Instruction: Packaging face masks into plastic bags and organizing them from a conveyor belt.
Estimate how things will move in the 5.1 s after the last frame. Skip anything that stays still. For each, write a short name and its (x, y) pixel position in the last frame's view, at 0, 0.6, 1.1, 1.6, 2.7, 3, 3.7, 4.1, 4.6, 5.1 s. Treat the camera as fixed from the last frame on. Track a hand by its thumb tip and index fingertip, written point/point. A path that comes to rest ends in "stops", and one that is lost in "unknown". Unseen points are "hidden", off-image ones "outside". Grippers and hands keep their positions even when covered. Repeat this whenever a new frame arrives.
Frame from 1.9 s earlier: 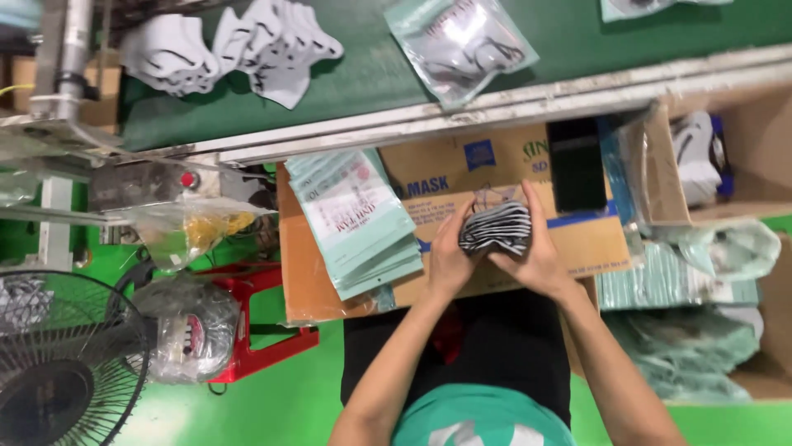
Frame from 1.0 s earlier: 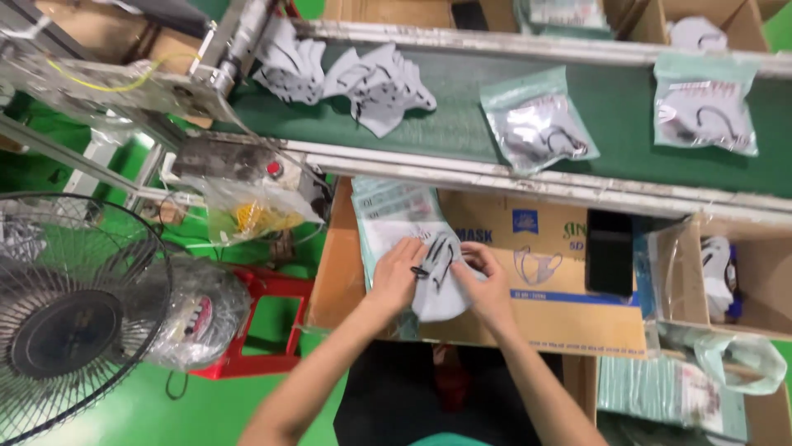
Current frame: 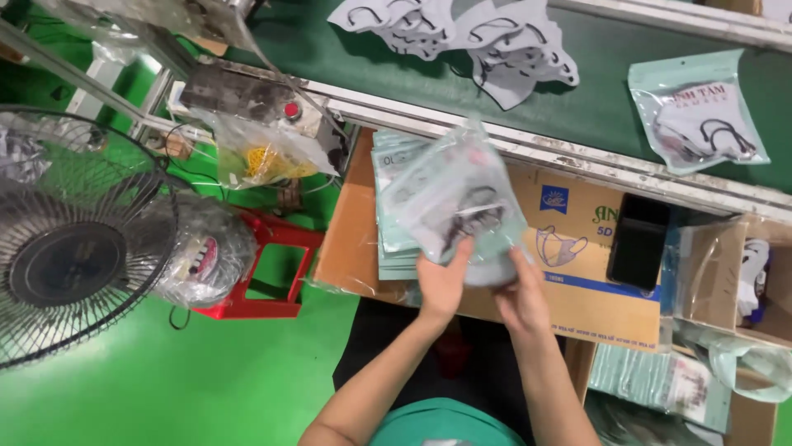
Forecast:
stack of grey face masks: (476, 229) (508, 251) (517, 304) (504, 304) outside outside outside outside outside hidden
mint green plastic mask bag: (455, 198) (518, 251) (524, 294) (513, 290) outside outside outside outside outside hidden
stack of grey face masks: (517, 50) (517, 50) (517, 50) (517, 50) outside (461, 89) (570, 233) (561, 251) (560, 263) (572, 247)
mint green plastic mask bag: (396, 186) (396, 186) (396, 186) (396, 186) (396, 186) (396, 186) (396, 186) (396, 186) (396, 186) (424, 190)
left hand: (468, 240)/(463, 227) (517, 261)/(524, 225) (498, 253)/(498, 244) (513, 255)/(513, 251) (517, 3)/outside (448, 105)/(450, 105) (540, 255)/(555, 219) (547, 281)/(548, 208) (550, 289)/(551, 213) (437, 228)/(436, 220)
right hand: (512, 248)/(513, 231) (533, 269)/(543, 243) (595, 252)/(596, 247) (563, 256)/(561, 259) (532, 95)/(540, 79) (540, 80)/(555, 58) (587, 251)/(642, 210) (541, 283)/(604, 218) (533, 282)/(599, 226) (586, 251)/(580, 242)

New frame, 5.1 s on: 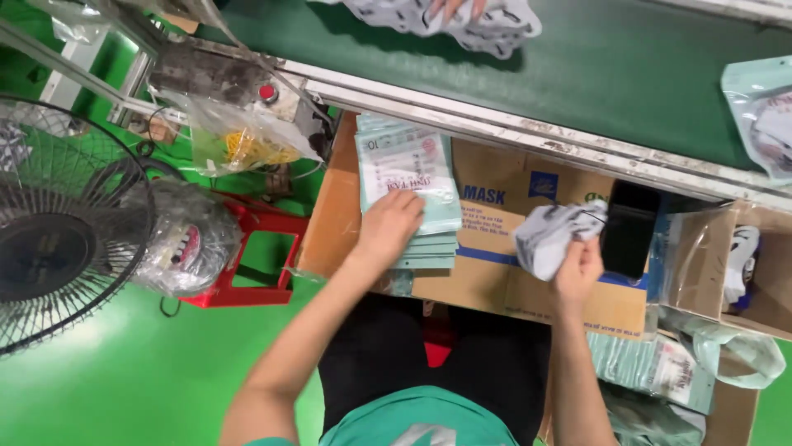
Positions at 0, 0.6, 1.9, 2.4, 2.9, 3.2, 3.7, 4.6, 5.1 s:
stack of grey face masks: (557, 235) (465, 243) (462, 192) (496, 253) (509, 298) (502, 283) (502, 277) outside outside
mint green plastic mask bag: (407, 177) (427, 180) (451, 179) (505, 254) (515, 287) (508, 273) (509, 269) outside outside
stack of grey face masks: hidden outside outside outside outside outside outside outside (465, 62)
left hand: (420, 217)/(419, 208) (431, 215)/(445, 204) (468, 240)/(467, 224) (489, 265)/(491, 215) (464, 261)/(464, 256) (478, 263)/(477, 261) (484, 266)/(486, 256) (416, 90)/(425, 17) (486, 88)/(498, 76)
right hand: (571, 239)/(565, 230) (473, 229)/(478, 221) (489, 246)/(485, 237) (514, 271)/(528, 259) (578, 256)/(579, 249) (549, 261)/(551, 247) (551, 259)/(552, 261) (768, 213)/(771, 207) (577, 256)/(593, 229)

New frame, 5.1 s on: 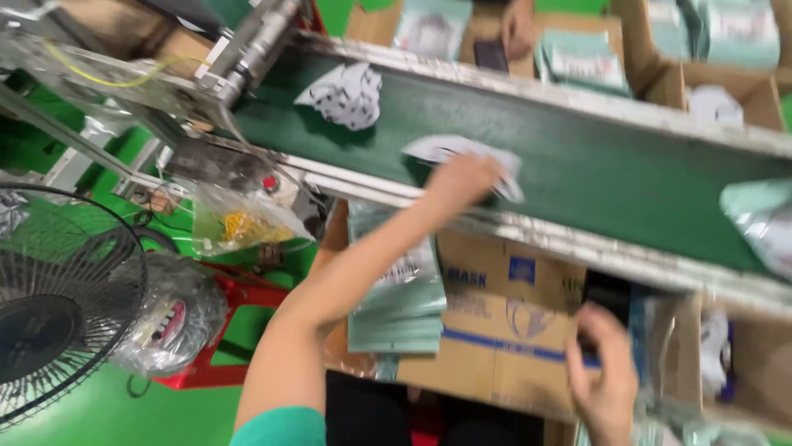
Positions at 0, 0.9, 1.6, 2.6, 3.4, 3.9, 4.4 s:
stack of grey face masks: (468, 161) (539, 346) (537, 366) (526, 316) (471, 273) (468, 291) (466, 309)
mint green plastic mask bag: (398, 266) (398, 266) (398, 266) (425, 256) hidden hidden (447, 252)
left hand: (486, 180)/(497, 171) (523, 367)/(521, 295) (518, 361)/(520, 346) (405, 297)/(416, 284) unknown
right hand: (567, 344)/(581, 319) (518, 358)/(588, 309) (592, 353)/(578, 348) (534, 334)/(544, 322) (457, 270)/(448, 262) (445, 258)/(441, 246) (461, 304)/(472, 284)

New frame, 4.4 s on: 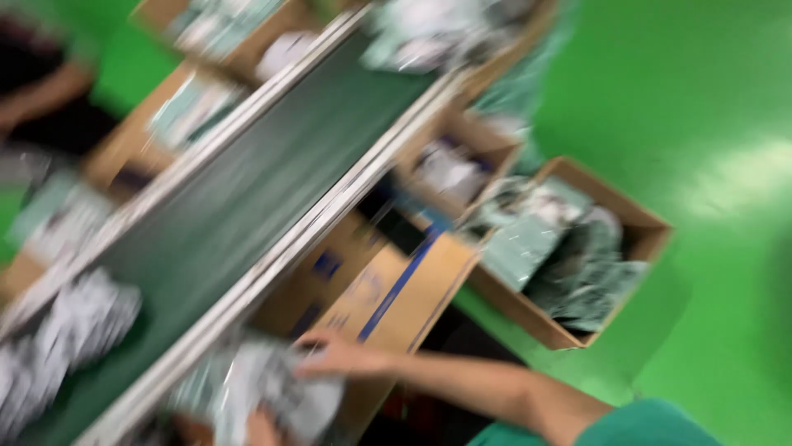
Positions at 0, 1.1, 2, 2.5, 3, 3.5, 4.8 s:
stack of grey face masks: (291, 390) (299, 372) (357, 405) (359, 410) hidden hidden hidden
mint green plastic mask bag: (229, 387) (274, 376) (333, 410) (333, 415) hidden hidden hidden
stack of grey face masks: (87, 320) (87, 320) (87, 320) (87, 320) (87, 320) (129, 295) (343, 334)
left hand: (280, 420)/(264, 407) (330, 395)/(320, 385) (299, 427)/(297, 418) (328, 409)/(322, 403) (283, 422)/(280, 409) (274, 428)/(267, 416) (372, 346)/(314, 326)
right hand: (299, 381)/(298, 353) (346, 368)/(339, 366) (364, 324)/(362, 324) (360, 361)/(360, 358) (358, 240)/(354, 213) (174, 290)/(148, 295) (372, 339)/(350, 300)

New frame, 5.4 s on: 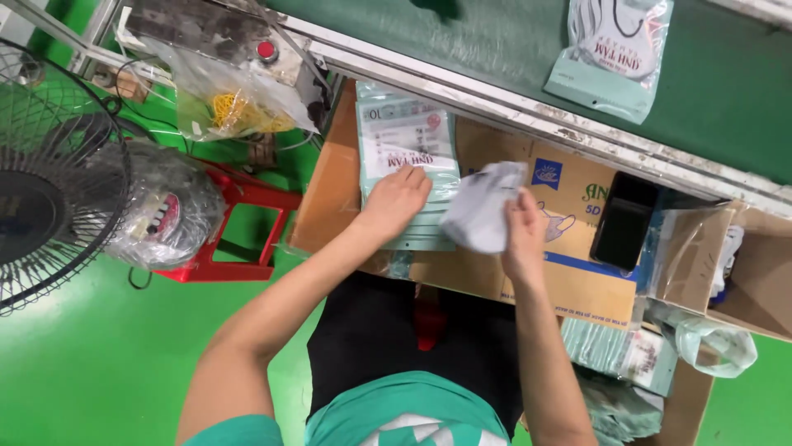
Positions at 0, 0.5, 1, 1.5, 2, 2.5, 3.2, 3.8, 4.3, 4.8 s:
stack of grey face masks: (483, 207) (463, 227) (480, 211) (491, 188) (503, 245) (504, 285) (486, 269) hidden hidden hidden
mint green plastic mask bag: (408, 151) (419, 171) (466, 159) (484, 171) (508, 246) (501, 270) (483, 253) hidden hidden hidden
stack of grey face masks: hidden outside outside outside outside outside outside outside (406, 118) (535, 241)
left hand: (416, 196)/(420, 189) (443, 202)/(444, 193) (468, 216)/(454, 188) (485, 231)/(485, 215) (518, 249)/(523, 224) (479, 232)/(477, 232) (480, 234)/(486, 229) (429, 233)/(435, 221) (409, 167)/(397, 111) (519, 265)/(520, 192)
right hand: (514, 204)/(513, 188) (474, 221)/(486, 215) (502, 212)/(514, 194) (501, 227)/(499, 224) (516, 258)/(527, 244) (560, 244)/(561, 245) (508, 280)/(508, 260) (410, 43)/outside (453, 136)/(425, 103) (519, 258)/(578, 206)

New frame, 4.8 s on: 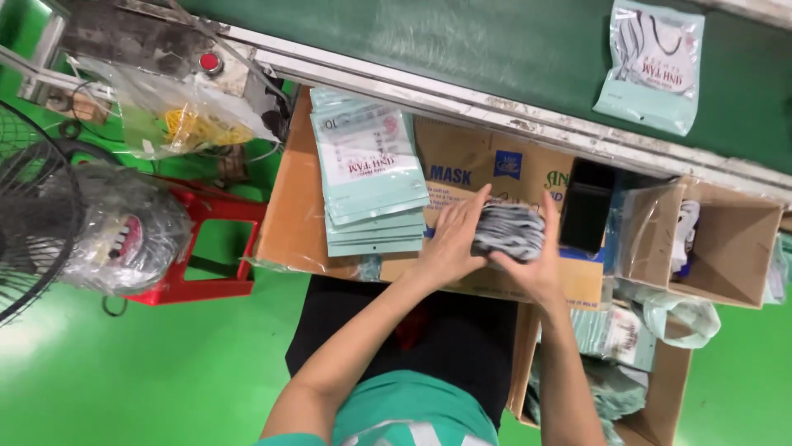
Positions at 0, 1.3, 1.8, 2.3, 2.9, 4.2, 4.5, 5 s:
stack of grey face masks: (509, 230) (436, 206) (461, 216) (447, 185) (467, 243) hidden hidden hidden
mint green plastic mask bag: (369, 161) (362, 171) (443, 179) (438, 169) (479, 244) hidden hidden hidden
stack of grey face masks: outside outside outside outside outside outside outside (366, 129)
left hand: (493, 257)/(484, 185) (389, 206)/(393, 194) (421, 221)/(395, 194) (445, 228)/(440, 207) (470, 255)/(474, 239) (438, 216)/(440, 201) (403, 230)/(403, 213) (374, 169)/(361, 121)
right hand: (492, 250)/(543, 192) (444, 204)/(439, 190) (484, 212)/(488, 210) (473, 232)/(469, 220) (500, 250)/(501, 239) (705, 225)/(689, 202) (371, 50)/outside (425, 140)/(397, 108)

